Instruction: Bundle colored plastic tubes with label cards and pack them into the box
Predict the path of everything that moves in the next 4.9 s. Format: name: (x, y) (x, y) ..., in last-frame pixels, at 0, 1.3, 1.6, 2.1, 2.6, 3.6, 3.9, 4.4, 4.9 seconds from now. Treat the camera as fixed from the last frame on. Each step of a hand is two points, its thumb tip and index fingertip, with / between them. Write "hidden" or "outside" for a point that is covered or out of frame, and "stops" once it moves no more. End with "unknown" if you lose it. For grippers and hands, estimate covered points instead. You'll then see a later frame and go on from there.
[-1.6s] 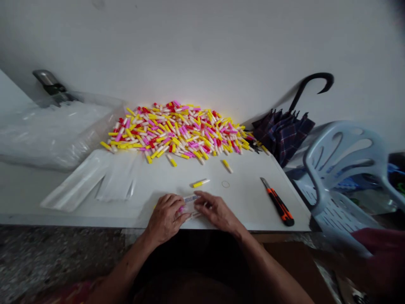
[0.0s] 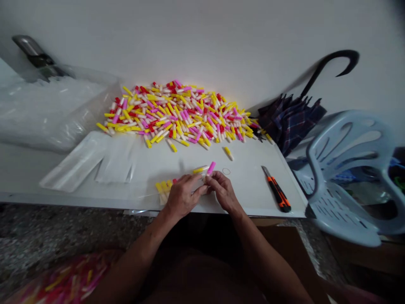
clear plastic sleeve of colored tubes: (167, 191) (179, 190) (178, 190) (178, 189) (179, 190) (180, 191) (179, 191) (175, 190) (173, 191)
pink and white plastic tube: (209, 171) (202, 192) (194, 186) (190, 190) hidden hidden hidden hidden hidden
left hand: (201, 184)/(202, 174) (190, 187)/(189, 190) (192, 186)/(190, 188) (190, 185)/(188, 188) (189, 189)/(189, 191) (188, 187)/(187, 191) (188, 187)/(186, 190) (190, 192)/(187, 190) (190, 192)/(188, 189)
right hand: (207, 176)/(207, 179) (204, 194)/(207, 199) (199, 192)/(198, 196) (199, 198)/(193, 197) (196, 198)/(195, 186) (196, 203)/(193, 178) (195, 203)/(193, 178) (197, 151)/(196, 146) (193, 144)/(196, 145)

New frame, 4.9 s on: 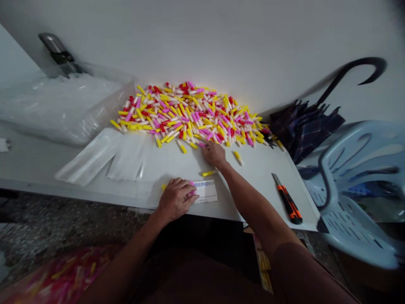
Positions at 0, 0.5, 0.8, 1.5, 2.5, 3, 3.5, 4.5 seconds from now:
clear plastic sleeve of colored tubes: (182, 193) (186, 194) (186, 194) (185, 194) (191, 194) stops
pink and white plastic tube: (204, 145) (233, 183) (214, 199) (222, 187) (205, 192) stops
left hand: (198, 195)/(196, 192) (184, 183)/(181, 177) (218, 207)/(216, 213) (197, 193)/(196, 192) (200, 191)/(198, 195) stops
right hand: (203, 146)/(205, 147) (243, 175)/(240, 172) (218, 196)/(218, 190) (221, 188)/(219, 188) (212, 201)/(209, 200) (214, 199)/(207, 199) (211, 204)/(205, 203) (207, 201)/(204, 196)

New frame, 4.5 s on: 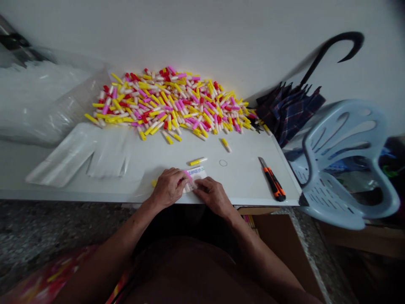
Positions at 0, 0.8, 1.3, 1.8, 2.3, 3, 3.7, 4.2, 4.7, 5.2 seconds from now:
clear plastic sleeve of colored tubes: (177, 183) (176, 183) (176, 182) (175, 182) (175, 180) (177, 192) (186, 199) (182, 200) (187, 187) (213, 204)
white printed label card: (196, 177) (195, 176) (194, 175) (195, 175) (195, 171) (196, 172) (202, 169) (240, 138) (241, 174) (240, 172)
left hand: (188, 179)/(188, 182) (188, 176)/(187, 180) (191, 177)/(189, 180) (191, 175)/(188, 180) (191, 172)/(190, 175) (197, 178)/(192, 178) (202, 178)/(198, 179) (198, 174)/(191, 180) (192, 161)/(190, 166) (226, 177)/(220, 183)
right hand: (195, 190)/(192, 185) (196, 190)/(190, 187) (195, 188)/(191, 181) (194, 190)/(191, 189) (205, 171)/(205, 176) (207, 169)/(203, 180) (210, 152)/(214, 168) (270, 122)/(264, 137) (256, 170)/(258, 171) (228, 181)/(226, 195)

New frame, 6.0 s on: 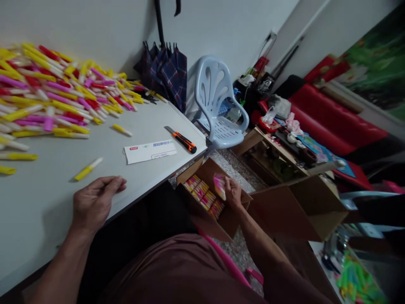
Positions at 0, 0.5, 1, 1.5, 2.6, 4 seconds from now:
clear plastic sleeve of colored tubes: (220, 186) (226, 167) (215, 172) (210, 174) (172, 211) (169, 198)
left hand: (122, 179)/(119, 178) (121, 181)/(118, 180) (120, 181)/(117, 181) (192, 173)/(185, 156) (177, 184)/(177, 187) (158, 209)/(162, 206)
right hand: (224, 174)/(223, 182) (239, 161)/(235, 167) (228, 166)/(226, 176) (234, 158)/(228, 165) (176, 180)/(176, 186) (183, 167)/(181, 171)

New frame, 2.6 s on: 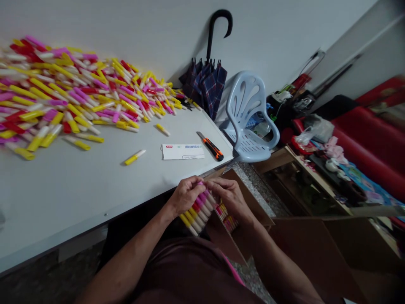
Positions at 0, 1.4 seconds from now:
clear plastic sleeve of colored tubes: (198, 210) (196, 197)
left hand: (207, 186)/(205, 189) (186, 205)/(187, 203)
right hand: (208, 182)/(206, 188) (216, 172)/(211, 175)

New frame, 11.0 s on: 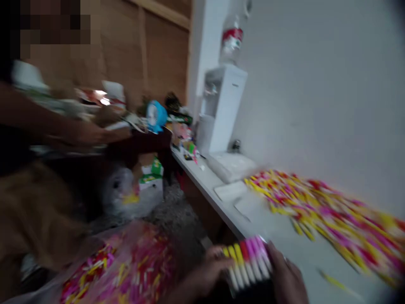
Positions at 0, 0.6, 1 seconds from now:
clear plastic sleeve of colored tubes: (247, 263) (249, 249) (229, 234)
left hand: (229, 250)/(227, 244) (230, 239)/(234, 245) (199, 221)/(199, 226)

